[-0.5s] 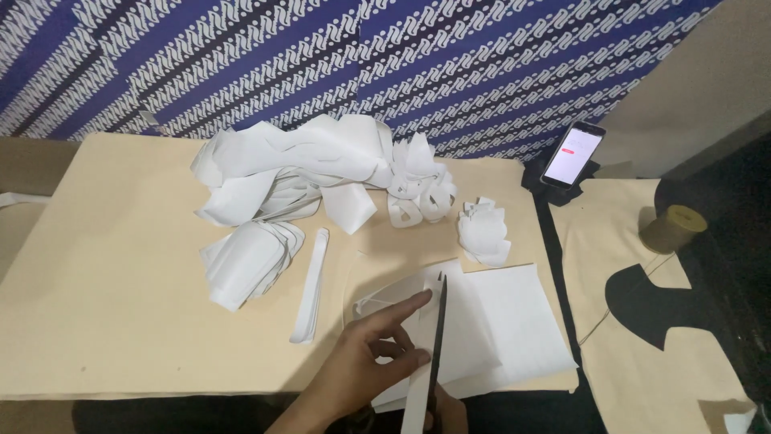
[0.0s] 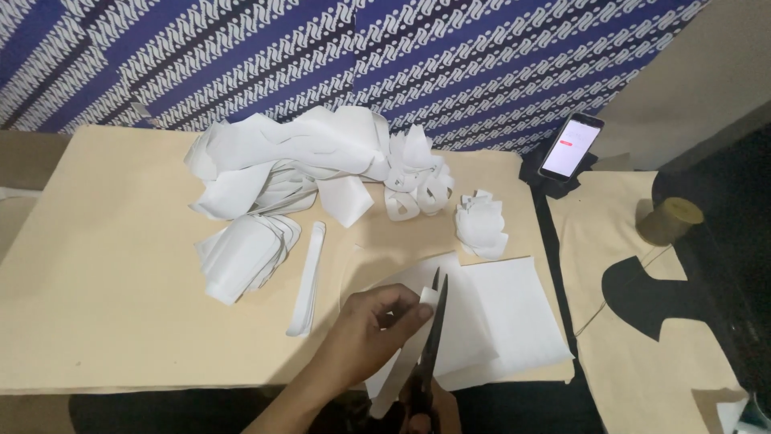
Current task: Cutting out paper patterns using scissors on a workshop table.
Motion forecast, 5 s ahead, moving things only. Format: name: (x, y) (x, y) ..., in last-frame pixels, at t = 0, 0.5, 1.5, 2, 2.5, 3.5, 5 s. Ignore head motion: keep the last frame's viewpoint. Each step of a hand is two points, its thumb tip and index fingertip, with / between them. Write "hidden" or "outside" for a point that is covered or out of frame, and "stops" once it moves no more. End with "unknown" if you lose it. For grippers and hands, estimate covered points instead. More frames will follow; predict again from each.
black scissors: (428, 362) (428, 363) (428, 369) (428, 374) (429, 387) (414, 342) (408, 358)
narrow white paper strip: (406, 356) (403, 336) (403, 320) (394, 312) (388, 308) (359, 353) (320, 278)
thin curled paper trimming: hidden hidden hidden hidden hidden (345, 267) (370, 269)
left hand: (427, 308)/(415, 328) (418, 307)/(414, 324) (421, 316)/(420, 333) (415, 317)/(417, 327) (403, 328)/(407, 330) (356, 325)/(357, 324) (373, 270)/(379, 274)
right hand: (413, 400)/(400, 389) (408, 403)/(412, 398) (414, 400)/(412, 404) (406, 410)/(410, 407) (423, 421)/(425, 427) (363, 365)/(379, 370) (392, 385)/(393, 412)

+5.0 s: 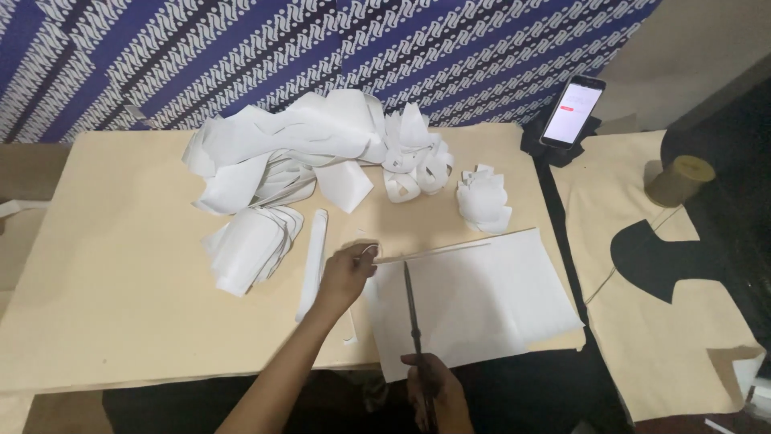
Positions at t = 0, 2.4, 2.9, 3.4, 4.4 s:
black scissors: (416, 335) (473, 350) (450, 341) (431, 339) (409, 380)
white paper sheet: (443, 303) (443, 303) (450, 294) (438, 287) (437, 268)
thin curled paper trimming: (369, 251) (353, 195) stops
left hand: (372, 251)/(379, 255) (370, 243)/(362, 210) (385, 256)/(371, 232) (371, 275)/(378, 270) (385, 309)/(390, 290)
right hand: (401, 362)/(404, 387) (472, 352)/(451, 380) (442, 367)/(439, 378) (416, 372)/(432, 376) (408, 416)/(397, 422)

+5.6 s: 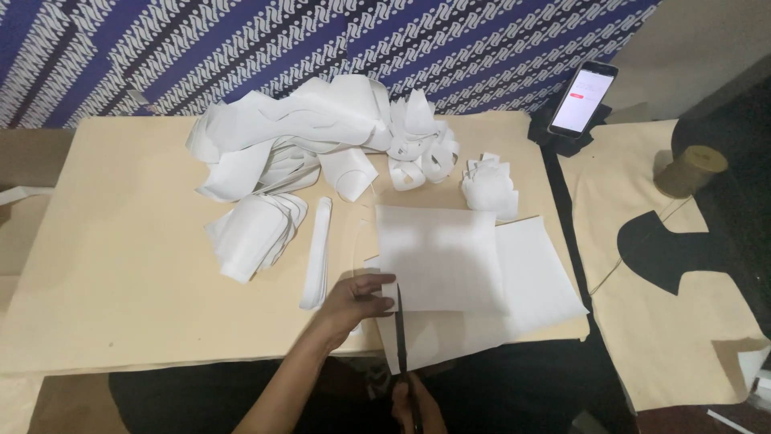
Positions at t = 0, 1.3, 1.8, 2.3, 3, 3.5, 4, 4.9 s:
black scissors: (402, 359) hidden hidden (494, 366) (432, 354) (414, 356) (409, 345) (411, 347)
white paper sheet: (440, 259) (460, 262) (489, 190) (476, 200) (447, 222) (444, 233) (443, 245) (445, 249)
left hand: (393, 305)/(395, 278) (408, 288)/(418, 245) (486, 233)/(484, 167) (429, 242)/(432, 197) (407, 265)/(405, 251) (399, 281)/(397, 258) (398, 298)/(397, 270) (400, 306)/(400, 275)

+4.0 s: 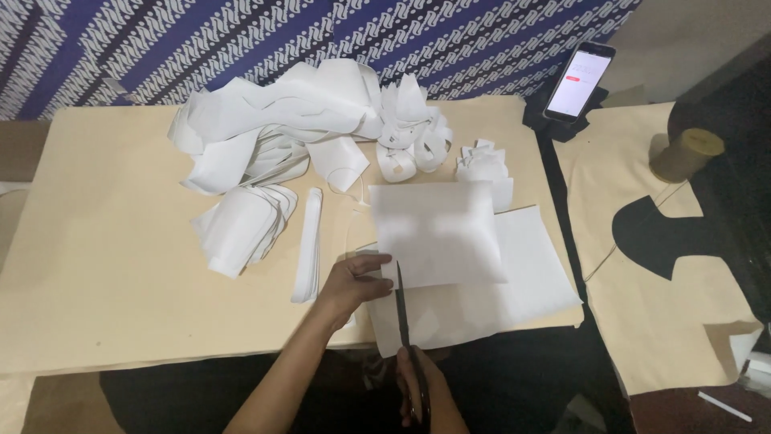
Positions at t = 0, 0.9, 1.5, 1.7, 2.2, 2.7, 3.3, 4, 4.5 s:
right hand: (405, 352)/(401, 388) (378, 381)/(390, 401) (396, 414)/(405, 422) (400, 355)/(400, 396) (396, 378)/(403, 408) (395, 354)/(405, 397) (390, 365)/(399, 404) (395, 345)/(404, 391) (396, 369)/(408, 397)

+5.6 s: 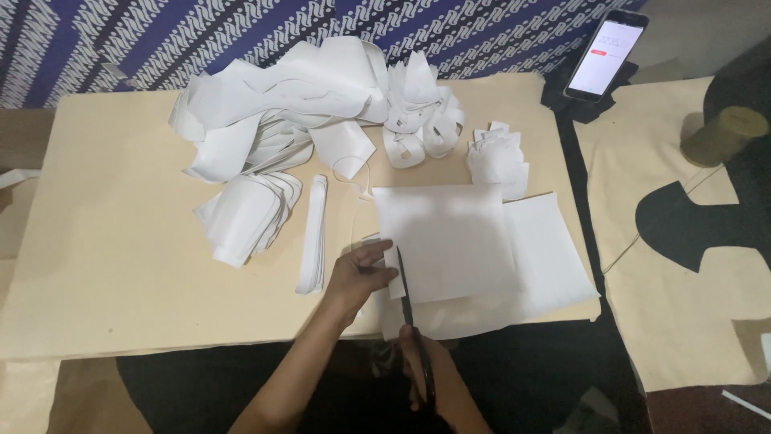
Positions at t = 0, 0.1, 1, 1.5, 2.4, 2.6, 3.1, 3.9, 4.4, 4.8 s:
black scissors: (408, 315) (409, 311) (407, 306) (407, 298) (406, 285) (405, 286) (403, 272) (402, 269) (401, 260) (399, 261)
left hand: (395, 272)/(391, 245) (395, 274)/(392, 246) (393, 266)/(388, 236) (394, 263)/(388, 233) (391, 250)/(385, 222) (388, 239)/(383, 212) (388, 240)/(382, 213) (386, 228)/(379, 198) (387, 230)/(380, 200) (384, 222)/(376, 190)
right hand: (402, 328)/(408, 364) (406, 314)/(408, 342) (379, 353)/(371, 389) (401, 298)/(404, 329) (398, 285)/(396, 323) (401, 291)/(399, 328) (399, 271)/(396, 323) (398, 269)/(392, 313) (397, 259)/(393, 304) (395, 260)/(391, 304)

